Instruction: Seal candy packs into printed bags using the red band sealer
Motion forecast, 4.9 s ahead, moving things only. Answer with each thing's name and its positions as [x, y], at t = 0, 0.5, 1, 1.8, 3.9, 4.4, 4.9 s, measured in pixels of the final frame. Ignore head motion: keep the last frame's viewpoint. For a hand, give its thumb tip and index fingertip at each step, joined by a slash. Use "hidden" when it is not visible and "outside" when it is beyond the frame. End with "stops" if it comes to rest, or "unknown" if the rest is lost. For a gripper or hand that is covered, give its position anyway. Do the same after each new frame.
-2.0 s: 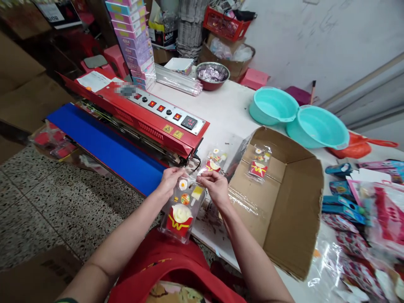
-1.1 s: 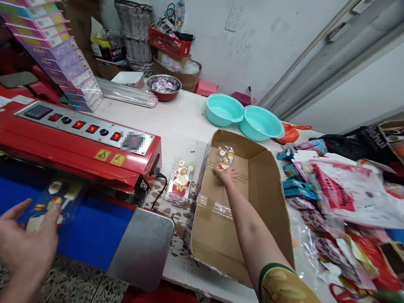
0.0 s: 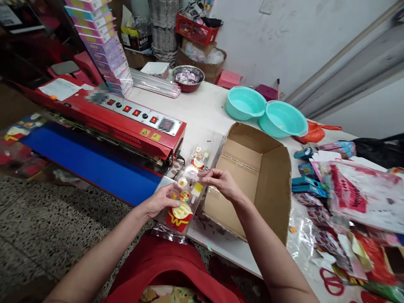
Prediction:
candy pack with red fries card: [183, 203] [165, 206] [149, 194] [85, 155] hidden hidden hidden
candy pack with red fries card: [199, 159] [199, 159] [199, 159] [192, 163] hidden hidden hidden
left hand: [184, 203]/[186, 189] [173, 174]/[171, 175] [162, 171]/[158, 170] [103, 162]/[92, 156] [49, 236]/[57, 235] outside outside
right hand: [201, 178]/[205, 181] [182, 176]/[186, 179] [173, 168]/[181, 168] [194, 166]/[204, 162] unknown

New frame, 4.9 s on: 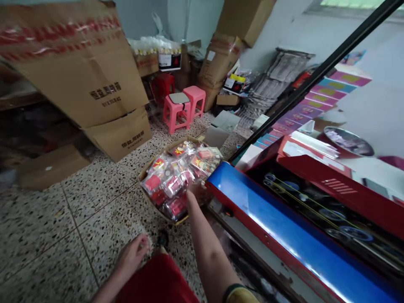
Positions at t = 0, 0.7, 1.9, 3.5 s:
left hand: [148, 243]/[148, 243] [203, 167]/[205, 159] [169, 181]/[174, 170] [193, 143]/[192, 144]

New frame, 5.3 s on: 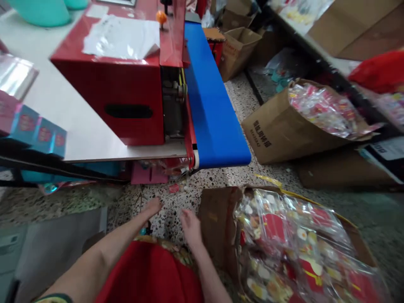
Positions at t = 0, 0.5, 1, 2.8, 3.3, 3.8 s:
candy pack with red fries card: [175, 186] [178, 195] [180, 203] [189, 215] [186, 233] outside

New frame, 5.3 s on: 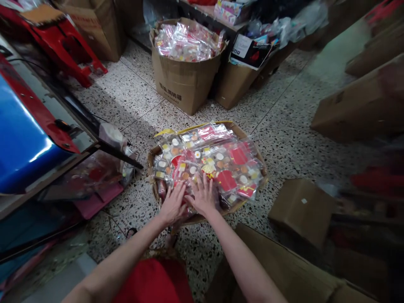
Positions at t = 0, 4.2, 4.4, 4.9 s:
bunch of candy packs: hidden [183, 183] [202, 171] [194, 173]
left hand: [186, 203]/[188, 185] [173, 176]/[170, 168] [194, 165]/[196, 156] [162, 197]/[165, 185]
right hand: [188, 192]/[191, 177] [196, 192]/[205, 181] [208, 174]/[227, 174] [194, 171]/[215, 162]

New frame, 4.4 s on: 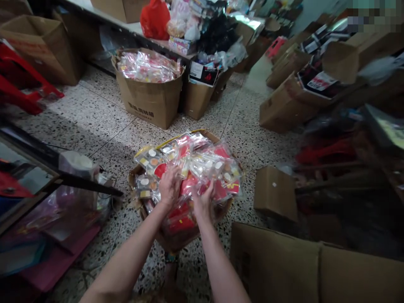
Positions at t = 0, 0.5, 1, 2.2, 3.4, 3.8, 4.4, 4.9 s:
bunch of candy packs: [189, 181] [182, 184] [182, 190] [182, 190] hidden hidden hidden hidden
candy pack with red fries card: hidden hidden [154, 198] [154, 198] [166, 224] [144, 215] [156, 190] [156, 190]
candy pack with red fries card: hidden hidden hidden hidden hidden hidden [226, 197] [236, 184]
left hand: [180, 176]/[180, 167] [152, 222]/[153, 207] [170, 225]/[163, 207] [164, 173]/[154, 163] [169, 236]/[156, 216] [141, 225]/[136, 222] [169, 225]/[170, 224] [169, 225]/[171, 215]
right hand: [196, 182]/[212, 177] [181, 182]/[199, 169] [185, 186]/[199, 169] [181, 197]/[201, 177] unknown

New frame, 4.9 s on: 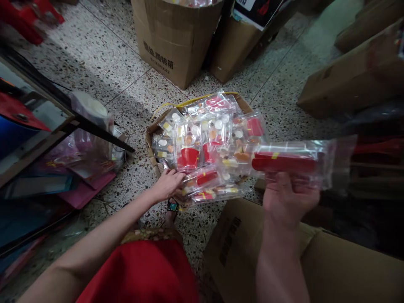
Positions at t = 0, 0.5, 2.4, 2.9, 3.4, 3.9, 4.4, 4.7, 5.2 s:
cardboard box of candy packs: [203, 147] [203, 147] [203, 147] [203, 147] [203, 147] [203, 147] [203, 147] [203, 147] [212, 149]
candy pack with red fries card: [284, 162] [236, 144] hidden hidden hidden hidden hidden hidden hidden
candy pack with red fries card: hidden hidden [98, 168] [136, 205] [134, 215] [127, 233] [139, 281] [141, 251] [188, 211]
left hand: [182, 187]/[184, 179] [177, 183]/[178, 180] [102, 177]/[104, 179] [73, 167]/[76, 160] [64, 164]/[68, 162] [130, 258]/[135, 242] [137, 281]/[140, 245] [149, 246]/[137, 224] [198, 203]/[175, 196]
right hand: [270, 171]/[294, 165] [230, 150]/[250, 142] [137, 212]/[142, 207] [135, 202]/[141, 196] [138, 204]/[142, 202] [126, 234]/[129, 228] unknown

